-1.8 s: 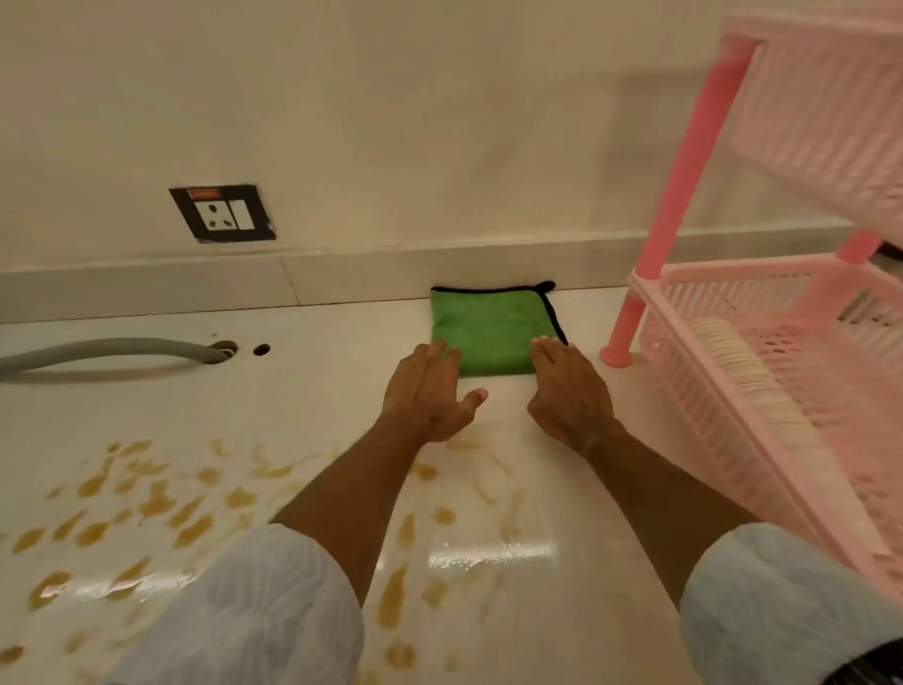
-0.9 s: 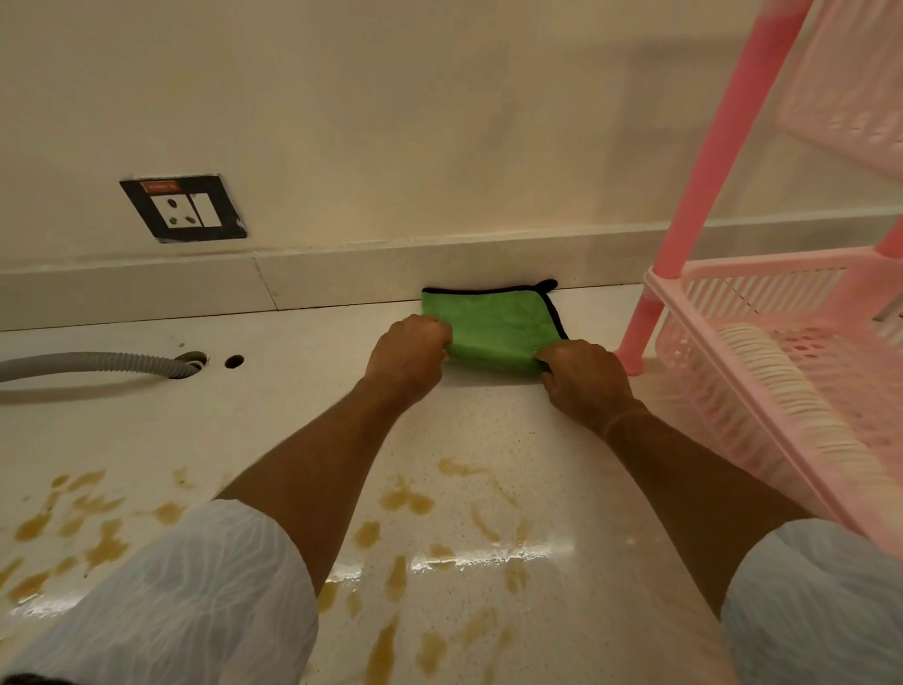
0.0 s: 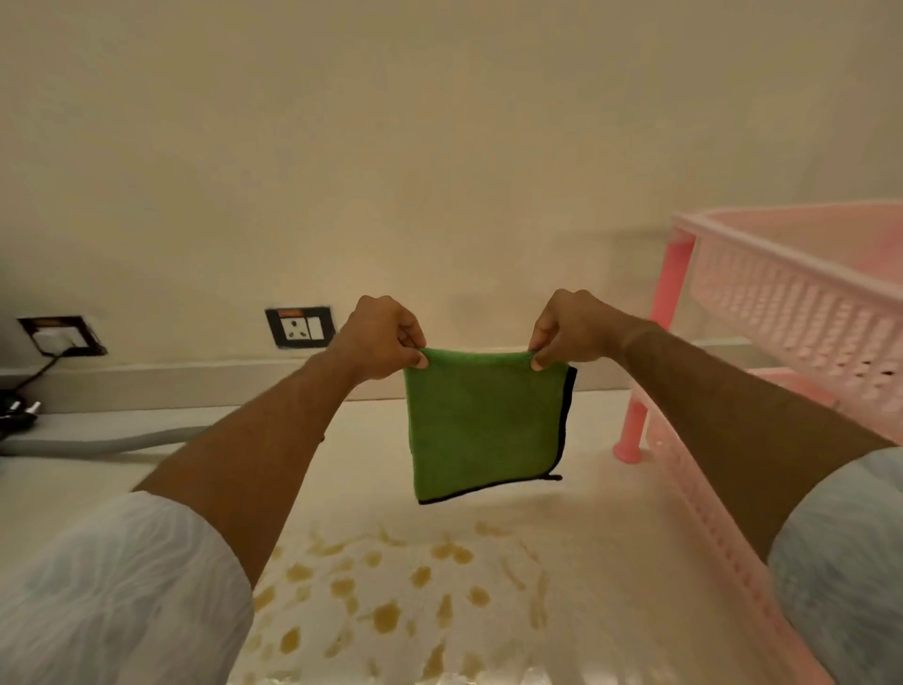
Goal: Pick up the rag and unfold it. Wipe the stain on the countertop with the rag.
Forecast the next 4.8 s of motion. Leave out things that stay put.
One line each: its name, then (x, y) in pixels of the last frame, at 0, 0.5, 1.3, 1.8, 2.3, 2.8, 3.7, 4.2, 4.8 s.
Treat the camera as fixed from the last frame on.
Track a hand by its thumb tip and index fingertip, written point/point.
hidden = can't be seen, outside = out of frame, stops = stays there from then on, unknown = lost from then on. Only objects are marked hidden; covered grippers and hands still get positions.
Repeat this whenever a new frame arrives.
green rag with black trim: (487, 422) (371, 442) (110, 502) (77, 554) (69, 624) (98, 608) (132, 589) outside outside
left hand: (423, 366)/(419, 348) (261, 389)/(255, 366) (24, 454)/(26, 437) (12, 537)/(21, 522) outside (4, 626)/(21, 564) (13, 616)/(47, 556) (17, 621)/(41, 567) (25, 619)/(48, 563)
right hand: (538, 368)/(533, 355) (422, 376)/(419, 361) (169, 441)/(175, 431) (149, 527)/(141, 527) (129, 662)/(144, 660) (62, 610)/(117, 557) (64, 583)/(124, 527) outside/(83, 640) outside/(58, 656)

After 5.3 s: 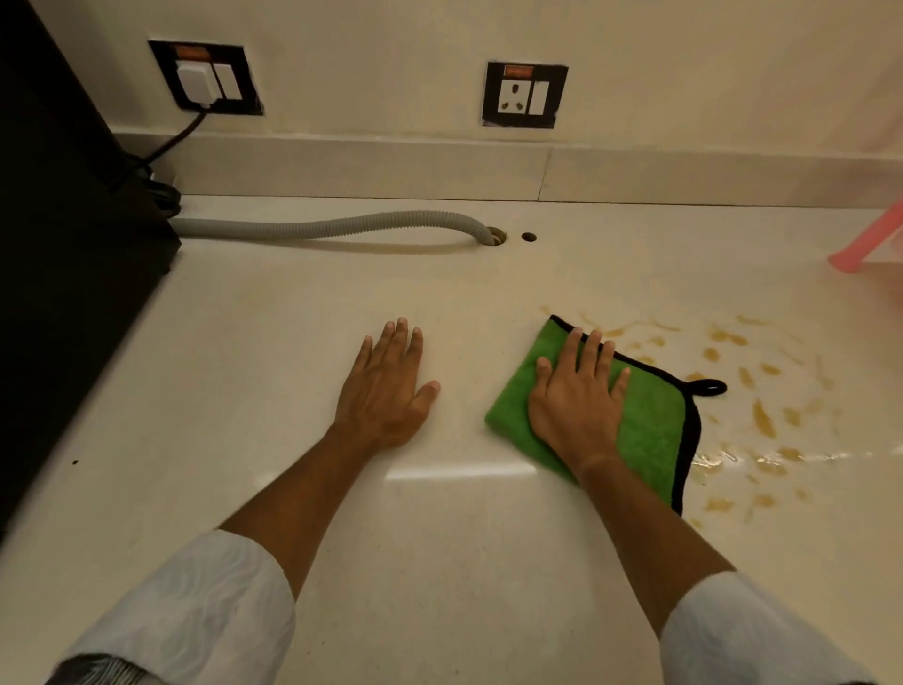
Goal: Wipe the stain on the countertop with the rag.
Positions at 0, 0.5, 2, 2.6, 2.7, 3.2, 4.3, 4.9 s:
green rag with black trim: (601, 412) (558, 361) (634, 481) (692, 479) (713, 472) (731, 453) (733, 387) (802, 431)
left hand: (431, 380)/(413, 324) (434, 379)/(416, 324) (508, 397)/(496, 342) (560, 400)/(534, 343) (566, 399)/(542, 344) (570, 401)/(544, 344) (578, 405)/(543, 346) (628, 396)/(587, 338)
right hand: (547, 356)/(581, 330) (484, 340)/(498, 301) (598, 443)/(614, 393) (693, 449)/(711, 399) (712, 440)/(731, 395) (720, 418)/(737, 374) (689, 368)/(707, 328) (755, 405)/(769, 362)

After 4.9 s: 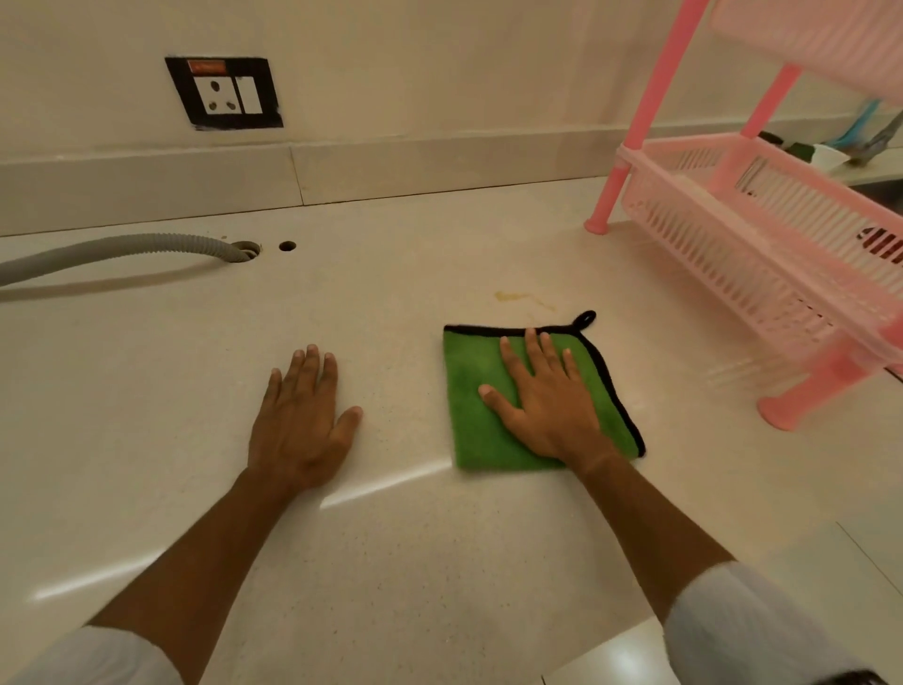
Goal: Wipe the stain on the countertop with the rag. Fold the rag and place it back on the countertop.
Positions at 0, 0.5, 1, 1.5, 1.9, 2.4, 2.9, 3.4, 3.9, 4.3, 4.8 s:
green rag with black trim: (536, 398) (539, 348) (554, 321) (460, 372) (392, 320) (332, 332) (316, 448) (334, 438) (326, 448) (325, 447) (325, 436)
left hand: (354, 405)/(324, 349) (353, 404)/(324, 347) (353, 402)/(323, 344) (340, 405)/(304, 346) (223, 435)/(179, 378) (194, 440)/(139, 382) (167, 455)/(124, 387) (267, 529)/(226, 438) (242, 537)/(254, 502) (221, 517)/(234, 510) (221, 487)/(235, 467)
right hand: (487, 384)/(509, 335) (494, 345)/(516, 302) (510, 306)/(542, 274) (416, 362)/(428, 309) (338, 315)/(368, 275) (274, 328)/(304, 285) (247, 456)/(280, 379) (281, 440)/(309, 381) (383, 488)/(377, 489) (389, 506)/(379, 486) (412, 472)/(391, 462)

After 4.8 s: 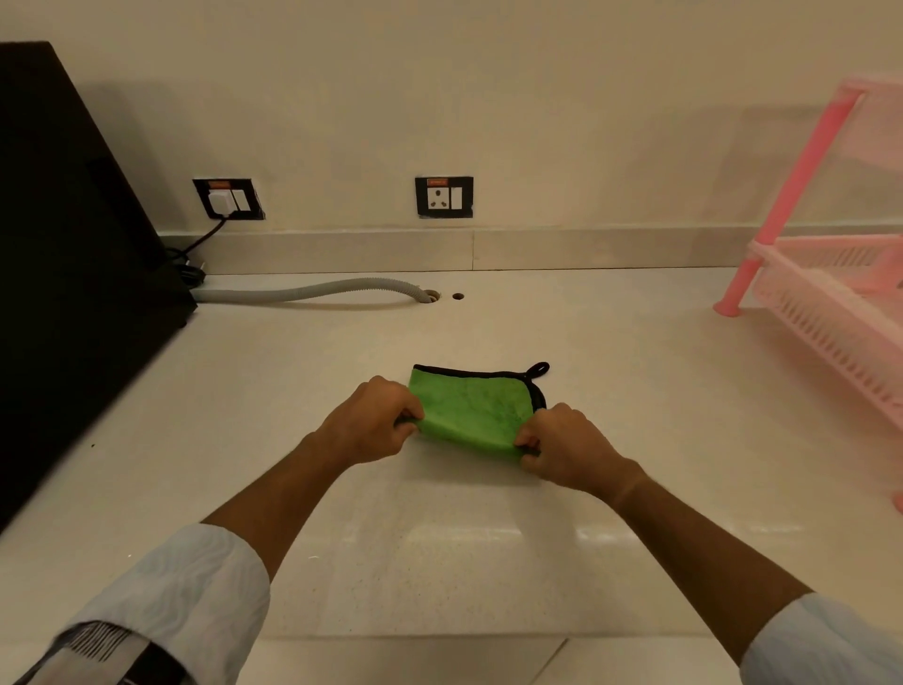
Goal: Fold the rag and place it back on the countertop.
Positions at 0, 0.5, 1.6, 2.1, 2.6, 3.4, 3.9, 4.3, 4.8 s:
green rag with black trim: (476, 411) (476, 393) (562, 288) (667, 282) (660, 237) (649, 309) (636, 315) (630, 303) (625, 293)
left hand: (412, 423)/(421, 416) (411, 380)/(413, 366) (507, 238)/(505, 227) (618, 246)/(614, 236) (615, 203)/(617, 202) (623, 322)/(615, 316) (638, 324)/(614, 292) (630, 311)/(607, 283) (622, 302)/(602, 274)
right hand: (530, 454)/(515, 445) (529, 390)/(527, 381) (631, 250)/(628, 241) (722, 244)/(715, 237) (710, 202)/(702, 199) (673, 319)/(671, 312) (632, 321)/(642, 293) (625, 308)/(634, 282) (620, 296)/(629, 271)

